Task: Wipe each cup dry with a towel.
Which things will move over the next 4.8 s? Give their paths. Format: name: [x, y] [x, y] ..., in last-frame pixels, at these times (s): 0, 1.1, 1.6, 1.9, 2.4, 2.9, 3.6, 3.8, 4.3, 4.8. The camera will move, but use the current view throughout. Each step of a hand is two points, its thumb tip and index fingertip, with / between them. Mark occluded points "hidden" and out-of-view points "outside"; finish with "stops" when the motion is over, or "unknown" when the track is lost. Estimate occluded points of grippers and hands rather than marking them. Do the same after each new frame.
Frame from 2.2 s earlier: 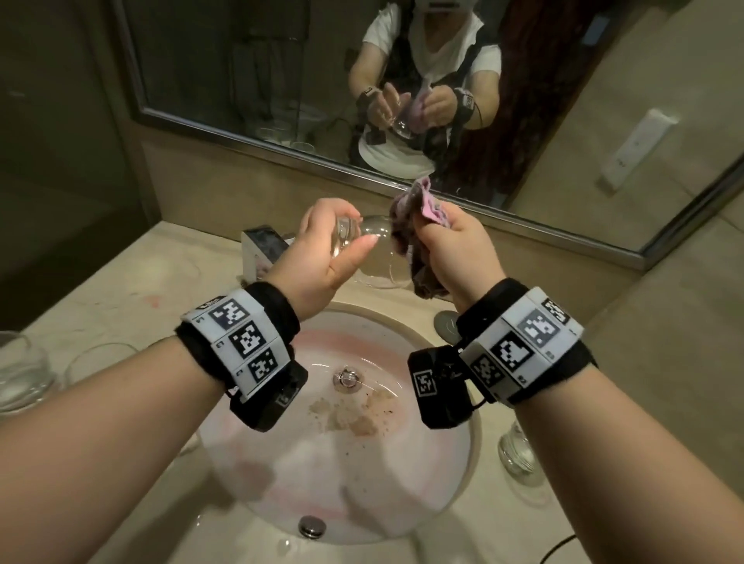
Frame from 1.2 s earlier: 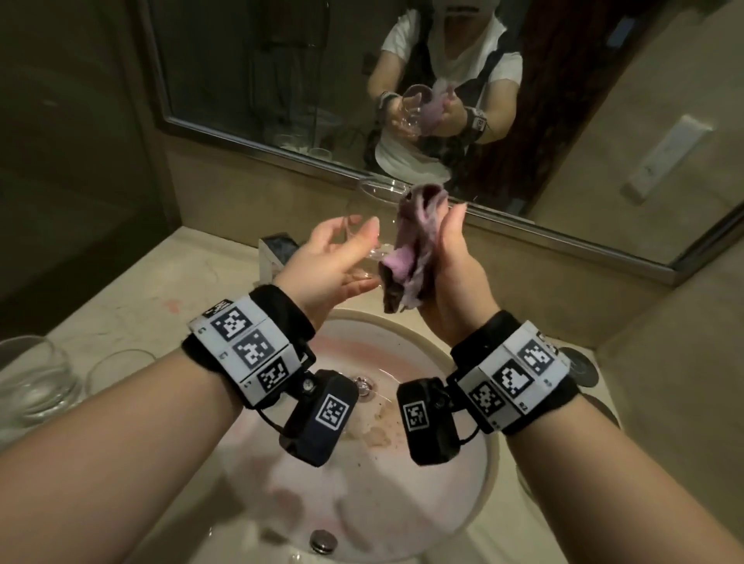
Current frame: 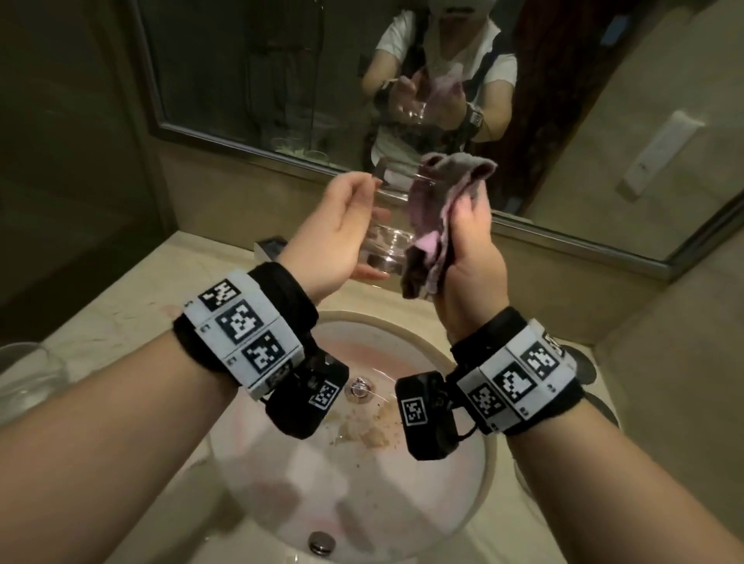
clear glass cup: [398, 219] [396, 269] [444, 321] [497, 349] [645, 469] [630, 491] stops
clear glass cup: [117, 375] [117, 375] [117, 375] [117, 375] [117, 375] [117, 375] [117, 375] [117, 375] [117, 375] [138, 378]
purple and gray towel: [441, 219] [437, 277] [471, 369] [547, 404] [743, 540] outside outside outside [570, 431] [339, 388]
left hand: [375, 173]/[376, 178] [427, 259]/[403, 260] [459, 309]/[442, 290] [536, 373]/[488, 302] [684, 519]/[650, 416] [646, 530]/[628, 452] [654, 525]/[624, 448] [669, 500]/[647, 427] [524, 387]/[501, 357] [168, 394]/[144, 355]
right hand: [452, 194]/[447, 166] [436, 247]/[418, 238] [473, 339]/[451, 346] [547, 375]/[522, 372] outside/[742, 499] outside outside outside [599, 406]/[576, 380] [353, 358]/[338, 354]

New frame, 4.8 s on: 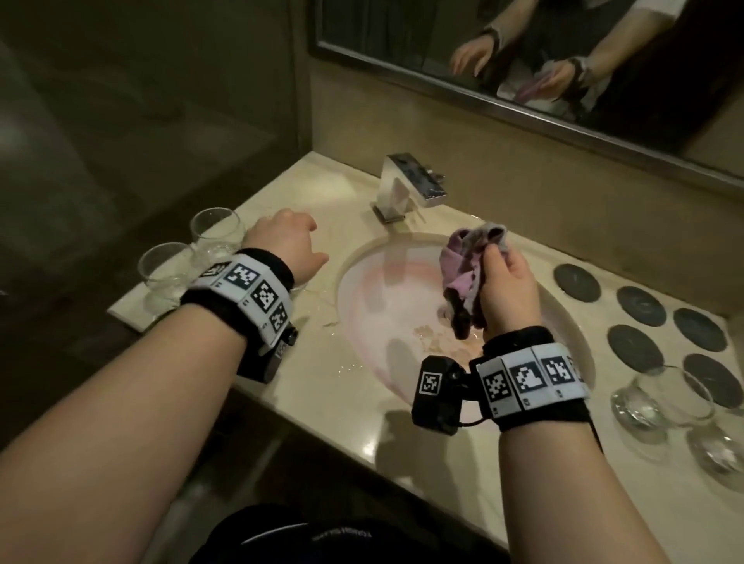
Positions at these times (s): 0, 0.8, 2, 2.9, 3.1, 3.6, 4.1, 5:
clear glass cup: [291, 254] [317, 260] [471, 257] [510, 187] [513, 200] [534, 180] [517, 159] [533, 174]
purple and gray towel: [466, 272] [466, 302] [502, 228] [546, 196] [544, 219] [564, 202] [548, 186] [576, 137]
left hand: [329, 252]/[311, 223] [330, 253]/[326, 264] [466, 230]/[477, 227] [530, 191]/[532, 194] [531, 224]/[539, 210] [558, 199]/[565, 198] [525, 138]/[527, 154] [524, 126]/[533, 153]
right hand: [485, 246]/[470, 243] [465, 288]/[472, 285] [508, 216]/[504, 185] [565, 154]/[548, 153] [563, 169]/[532, 188] [599, 152]/[553, 168] [578, 143]/[575, 141] [614, 101]/[600, 93]

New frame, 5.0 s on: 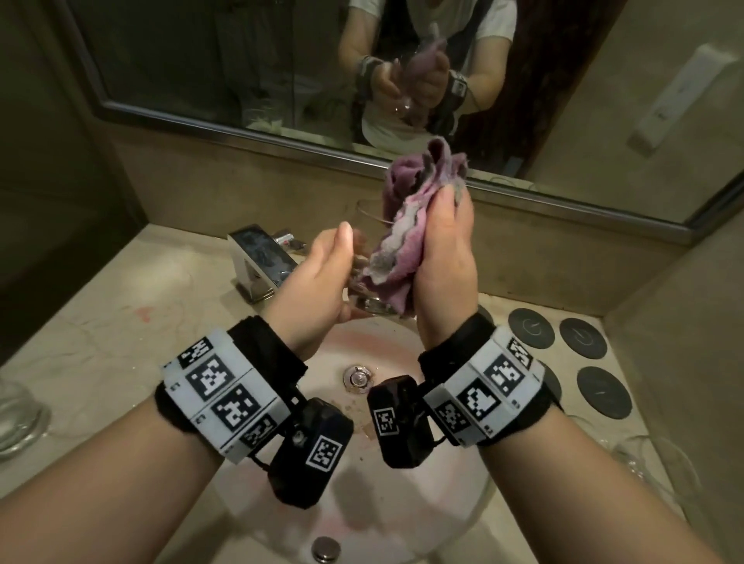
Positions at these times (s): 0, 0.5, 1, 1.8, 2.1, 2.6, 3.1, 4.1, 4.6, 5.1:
clear glass cup: [381, 258] [380, 256] [376, 232] [385, 231] [370, 191] [371, 221] [371, 199] [329, 240] [340, 248] [358, 256]
purple and gray towel: [410, 223] [407, 227] [413, 220] [431, 219] [400, 214] [410, 228] [406, 229] [371, 238] [363, 256] [379, 253]
left hand: [347, 220]/[374, 236] [389, 250]/[351, 179] [396, 210]/[385, 184] [405, 212]/[377, 163] [340, 157]/[350, 145] [379, 180]/[350, 177] [353, 157]/[390, 191] [305, 205]/[351, 243] [313, 214]/[362, 256] [367, 240]/[347, 228]
right hand: [435, 187]/[424, 167] [428, 201]/[392, 213] [435, 177]/[385, 193] [444, 184]/[406, 194] [420, 191]/[426, 165] [434, 174]/[378, 188] [419, 190]/[384, 195] [381, 299]/[347, 197] [372, 314]/[340, 242] [362, 308]/[346, 279]

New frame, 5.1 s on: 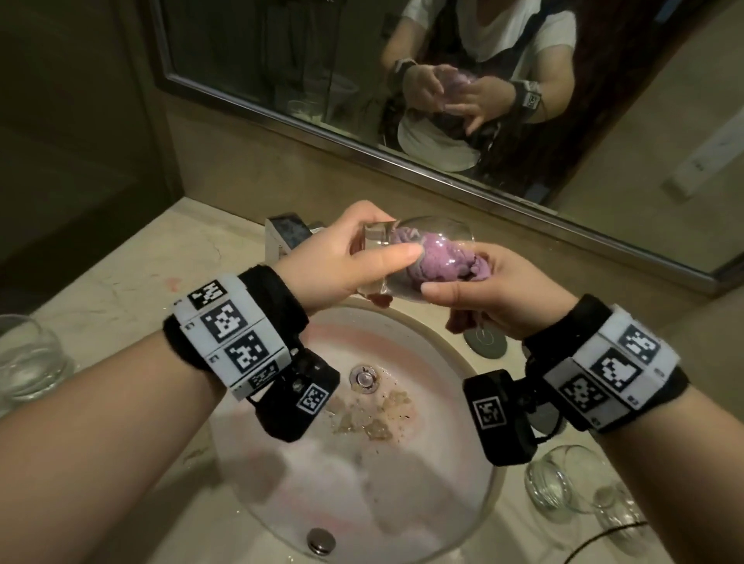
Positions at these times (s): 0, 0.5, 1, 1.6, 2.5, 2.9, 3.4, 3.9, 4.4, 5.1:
clear glass cup: [416, 258] [407, 251] [423, 252] [409, 250] [415, 236] [409, 244] [334, 300] [345, 337] [362, 348] [370, 336]
purple and gray towel: [439, 258] [418, 256] [439, 246] [417, 252] [425, 242] [423, 242] [348, 304] [346, 347] [364, 355] [380, 353]
left hand: [428, 244]/[404, 229] [395, 213]/[430, 240] [430, 215]/[419, 234] [386, 198]/[381, 213] [371, 174]/[408, 221] [387, 223]/[389, 197] [329, 300]/[321, 267] [318, 301]/[333, 317] [324, 304]/[349, 319] [325, 287]/[341, 310]
right hand: [415, 308]/[403, 278] [406, 316]/[396, 222] [420, 290]/[420, 257] [393, 291]/[384, 252] [403, 281]/[405, 234] [394, 266]/[402, 245] [322, 333]/[330, 307] [315, 376]/[324, 336] [356, 384]/[355, 347] [354, 379]/[353, 328]

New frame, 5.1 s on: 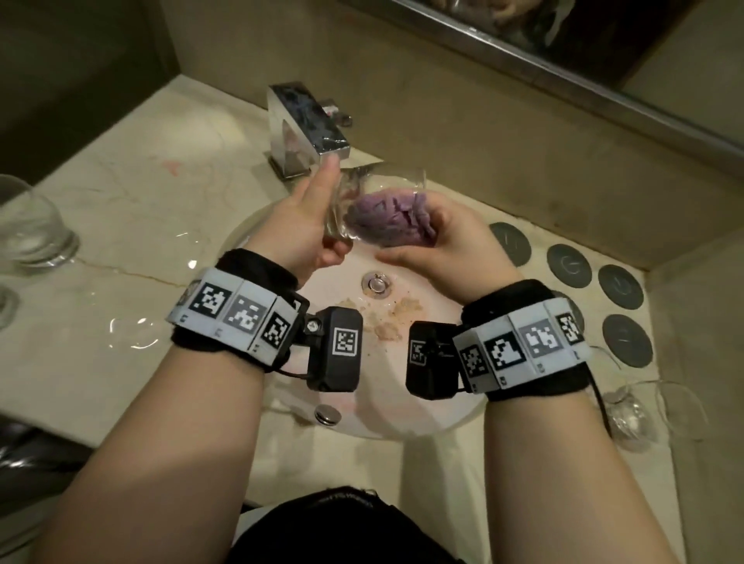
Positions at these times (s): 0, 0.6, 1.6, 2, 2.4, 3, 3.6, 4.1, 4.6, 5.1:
clear glass cup: [380, 206] [362, 175] [400, 131] [415, 148] [422, 152] [466, 119] [495, 113] [495, 106] [485, 90] [468, 110]
purple and gray towel: [389, 217] [362, 185] [408, 132] [419, 157] [435, 148] [483, 116] [516, 109] [514, 97] [506, 84] [492, 101]
left hand: [330, 144]/[351, 187] [307, 133]/[354, 182] [357, 88]/[404, 156] [371, 68]/[383, 143] [392, 78]/[376, 105] [460, 63]/[426, 64] [488, 75]/[457, 49] [472, 29]/[453, 85] [458, 8]/[474, 125] [429, 14]/[478, 132]
right hand: [359, 245]/[360, 186] [358, 235]/[341, 184] [400, 217]/[400, 93] [407, 228]/[389, 141] [399, 203]/[391, 140] [446, 164]/[441, 104] [502, 155]/[461, 100] [473, 171]/[481, 89] [460, 158]/[478, 79] [457, 172]/[476, 87]

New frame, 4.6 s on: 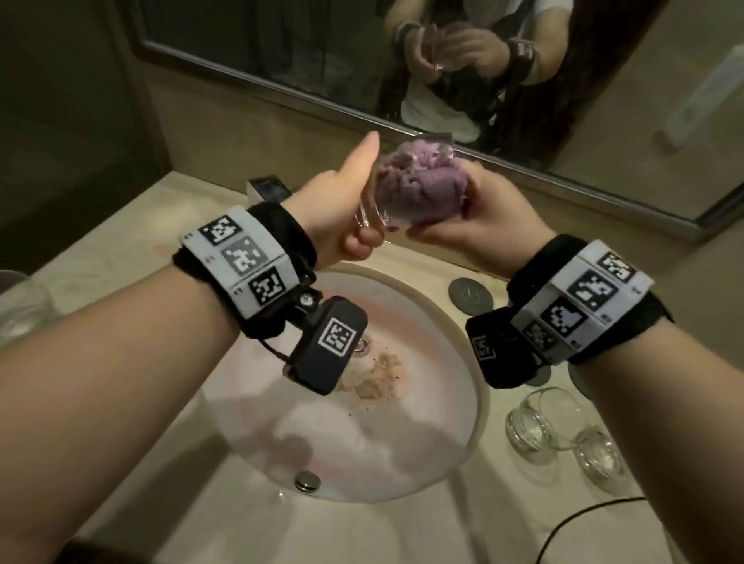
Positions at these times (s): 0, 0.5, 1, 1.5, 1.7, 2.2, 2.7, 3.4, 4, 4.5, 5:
clear glass cup: [409, 186] [399, 201] [427, 184] [432, 191] [407, 200] [441, 194] [440, 211] [358, 235] [350, 250] [348, 241] [356, 244]
purple and gray towel: [421, 184] [412, 196] [445, 182] [448, 188] [425, 198] [457, 193] [466, 209] [411, 212] [401, 217] [397, 226] [418, 222]
left hand: [381, 134]/[411, 208] [360, 138]/[414, 213] [420, 191]/[402, 142] [417, 236]/[412, 154] [362, 131]/[407, 190] [436, 211]/[424, 156] [436, 186]/[402, 169] [325, 210]/[324, 217] [343, 237]/[317, 223] [313, 220]/[315, 229] [309, 219]/[345, 250]
right hand: [396, 237]/[399, 182] [395, 248]/[397, 188] [420, 240]/[417, 178] [425, 239]/[416, 183] [405, 247]/[407, 189] [427, 247]/[425, 187] [444, 255]/[440, 206] [396, 216]/[408, 187] [397, 226]/[396, 197] [399, 261]/[403, 211] [418, 251]/[426, 216]

